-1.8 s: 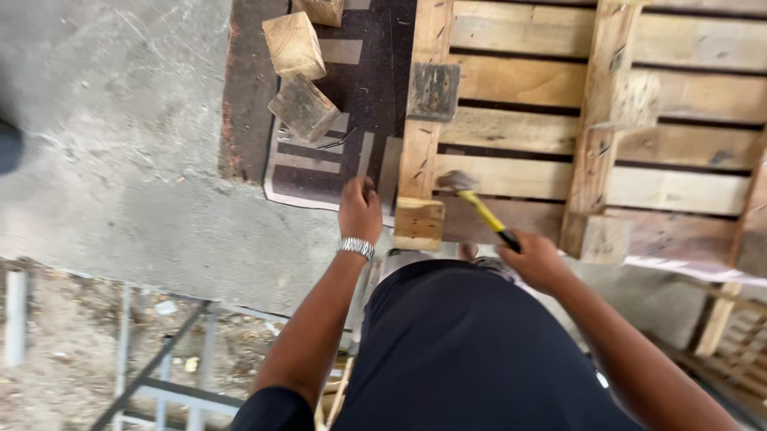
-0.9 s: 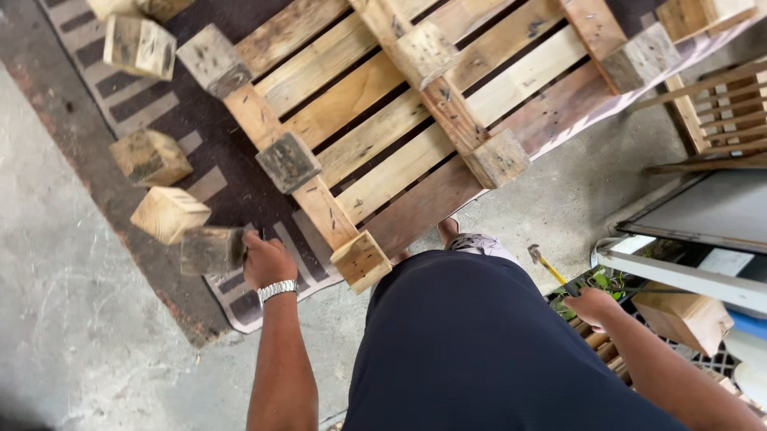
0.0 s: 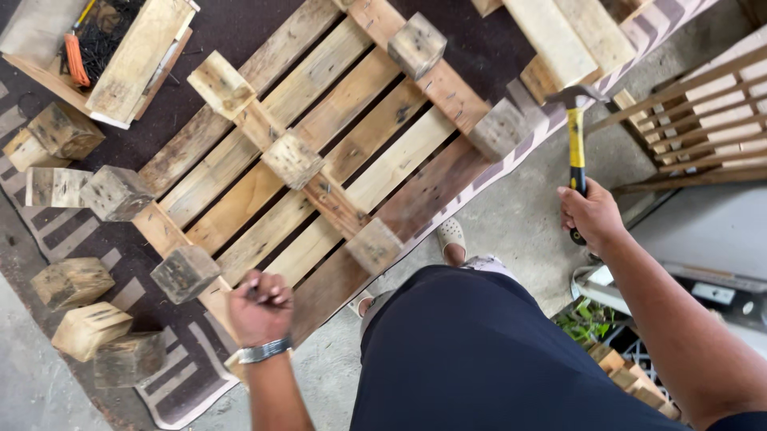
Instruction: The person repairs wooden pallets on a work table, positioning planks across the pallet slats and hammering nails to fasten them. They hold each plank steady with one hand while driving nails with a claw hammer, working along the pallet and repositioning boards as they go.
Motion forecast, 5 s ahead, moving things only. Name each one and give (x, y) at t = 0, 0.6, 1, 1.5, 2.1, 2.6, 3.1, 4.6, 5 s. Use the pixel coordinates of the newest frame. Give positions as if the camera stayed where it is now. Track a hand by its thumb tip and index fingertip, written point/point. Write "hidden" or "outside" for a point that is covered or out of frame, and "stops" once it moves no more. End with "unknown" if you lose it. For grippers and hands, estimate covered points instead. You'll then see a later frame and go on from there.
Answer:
claw hammer with yellow and black handle: (576, 150) (537, 164) (540, 180) (530, 88) (548, 43) stops
long pale wooden plank: hidden outside outside outside outside outside (426, 67) (416, 79) (421, 78)
bunch of dark nails: (256, 293) (305, 275) (332, 264) (377, 251) (432, 234) (454, 239) hidden hidden hidden
left hand: (246, 286)/(251, 288) (326, 249)/(329, 242) (337, 248)/(335, 253) (310, 277)/(310, 271) (436, 237)/(433, 230) (453, 241)/(452, 234) (447, 142)/(420, 152) (458, 149)/(434, 159) (453, 157)/(433, 167)
right hand: (556, 194)/(564, 198) (540, 208)/(548, 205) (545, 229)/(551, 221) (567, 133)/(574, 115) outside outside (495, 145)/(474, 132) (446, 125)/(437, 122) (446, 124)/(439, 122)

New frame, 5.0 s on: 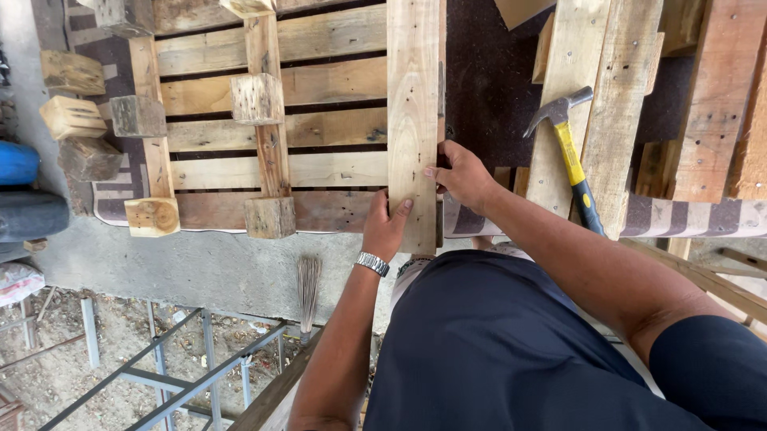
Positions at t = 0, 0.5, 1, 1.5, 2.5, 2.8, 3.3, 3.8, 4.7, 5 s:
claw hammer with yellow and black handle: (573, 164) (573, 164) (573, 164) (573, 164) (573, 164) (573, 164) hidden hidden (432, 336) (427, 339)
long pale wooden plank: (412, 120) (415, 152) (412, 160) (418, 151) (427, 134) (428, 154) (430, 156) (430, 156) (423, 140) (420, 131)
bunch of dark nails: hidden hidden hidden hidden hidden hidden (360, 227) (389, 205) hidden hidden
left hand: (411, 202)/(397, 193) (405, 230)/(390, 207) (423, 256)/(388, 212) (417, 263)/(384, 224) (419, 263)/(388, 223) (418, 264)/(391, 223) (363, 231)/(374, 225) (396, 198)/(407, 202) (383, 236)/(443, 235) (383, 235)/(438, 234)
right hand: (426, 169)/(428, 160) (427, 192)/(429, 170) (427, 193)/(428, 180) (431, 206)/(433, 179) (434, 210)/(437, 186) (442, 207)/(448, 181) unknown

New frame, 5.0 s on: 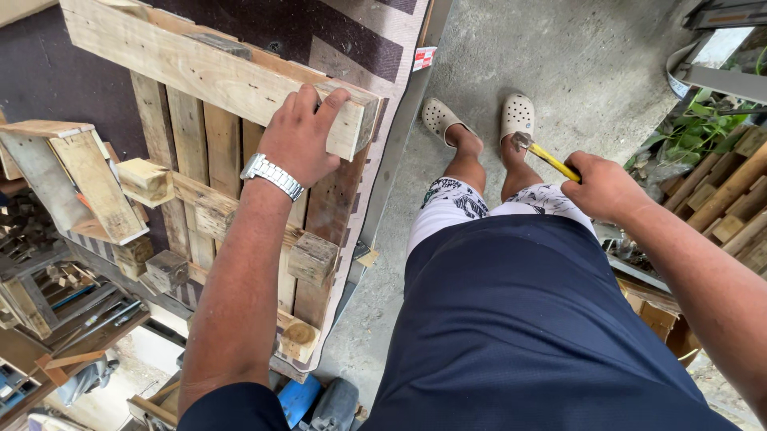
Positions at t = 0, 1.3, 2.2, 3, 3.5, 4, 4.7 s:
claw hammer with yellow and black handle: (552, 162) (532, 153) (453, 163) (474, 143) (465, 177) (450, 171) (442, 149)
long pale wooden plank: (210, 72) (217, 62) (217, 62) (211, 66) (221, 69) (217, 68) (227, 64)
left hand: (332, 158)/(342, 92) (323, 116)/(326, 107) (345, 115)/(339, 109) (348, 127)/(340, 104) (329, 159)/(330, 95) (325, 107)/(322, 87) (328, 81)/(323, 72)
right hand: (566, 184)/(570, 169) (523, 189)/(527, 171) (406, 216)/(416, 194) (427, 190)/(439, 188) (444, 212)/(452, 199) (418, 210)/(431, 195) (394, 188)/(407, 196)

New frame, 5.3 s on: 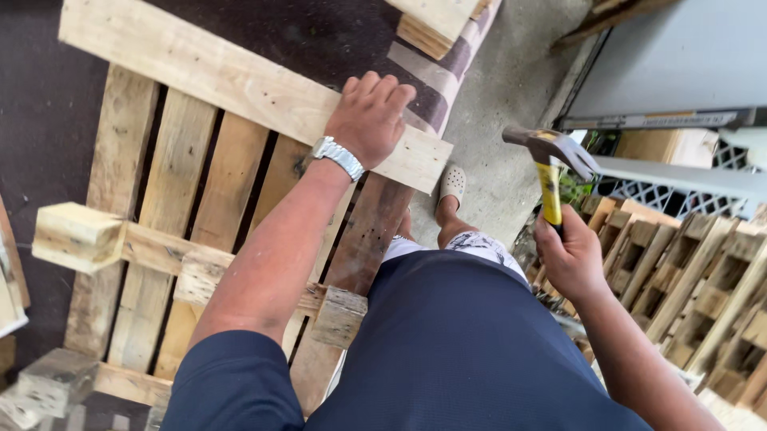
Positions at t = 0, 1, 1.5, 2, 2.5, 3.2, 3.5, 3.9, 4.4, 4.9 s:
claw hammer with yellow and black handle: (550, 194) (524, 211) (528, 214) (521, 203) (490, 201) (506, 203) (485, 212) (464, 208) (488, 191) (482, 204)
long pale wooden plank: (254, 87) (264, 96) (264, 96) (264, 96) (264, 96) (264, 94) (266, 101) (263, 113) (265, 107) (257, 95)
left hand: (396, 119)/(404, 97) (418, 128)/(431, 132) (437, 147)/(443, 138) (433, 147)/(438, 144) (433, 152)/(439, 146) (384, 190)/(406, 124) (373, 187)/(399, 130) (367, 195)/(394, 131) (375, 188)/(401, 129) (386, 187)/(405, 124)
right hand: (539, 224)/(540, 230) (525, 240)/(528, 244) (528, 241)/(529, 245) (522, 233)/(524, 233) (503, 229)/(507, 226) (511, 237)/(512, 243) (490, 242)/(486, 248) (471, 233)/(467, 244) (491, 220)/(493, 224) (491, 230)/(494, 227)

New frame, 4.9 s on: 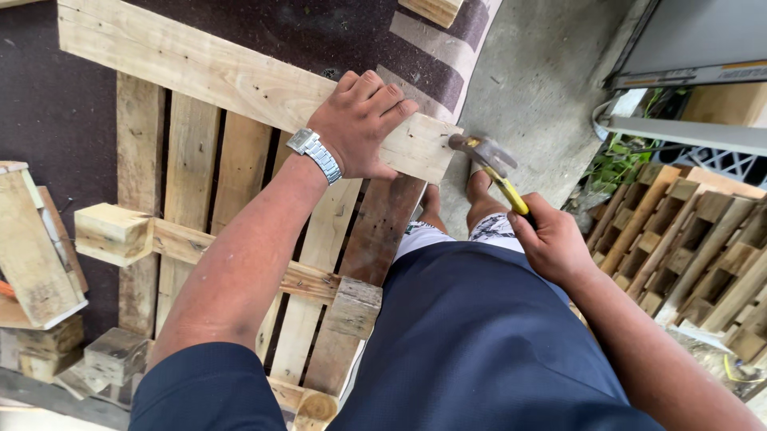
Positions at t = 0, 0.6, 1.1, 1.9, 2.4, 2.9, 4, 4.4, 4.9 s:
claw hammer with yellow and black handle: (505, 188) (480, 194) (492, 194) (506, 178) (558, 156) outside (548, 144) (546, 134) (525, 163)
long pale wooden plank: (254, 86) (271, 97) (271, 96) (247, 85) (243, 81) (258, 86) (235, 75) stops
left hand: (396, 174)/(411, 105) (383, 176)/(400, 117) (385, 175)/(402, 114) (397, 172)/(411, 103) (399, 173)/(412, 100) (400, 170)/(411, 103) (398, 177)/(417, 93) (400, 174)/(414, 101) (400, 173)/(411, 94)
right hand: (514, 217)/(519, 213) (481, 228)/(482, 235) (483, 227)/(484, 233) (519, 216)/(530, 213) (565, 208)/(568, 209) (732, 225)/(688, 213) (549, 189)/(565, 182) (556, 180)/(549, 178) (534, 185)/(549, 178)

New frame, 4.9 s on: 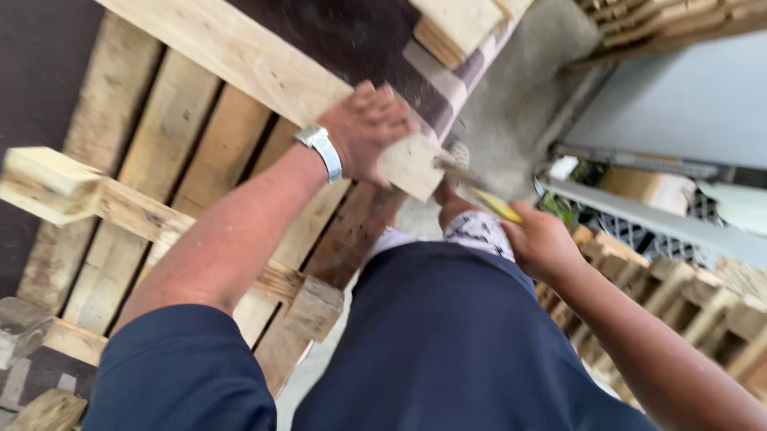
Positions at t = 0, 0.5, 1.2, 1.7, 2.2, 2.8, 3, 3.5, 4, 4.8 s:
claw hammer with yellow and black handle: (494, 204) (574, 163) (597, 73) (632, 44) outside outside outside outside outside outside
long pale wooden plank: (258, 62) (270, 62) (275, 86) (280, 90) (274, 76) (270, 76) (269, 69) (269, 78) (266, 73) (256, 41)
left hand: (384, 190)/(411, 122) (367, 68)/(347, 33) outside outside outside outside outside outside/(119, 36) outside/(114, 27) outside
right hand: (499, 223)/(510, 220) (583, 176)/(588, 184) (614, 84)/(627, 93) (645, 51)/(653, 56) outside outside outside outside outside outside

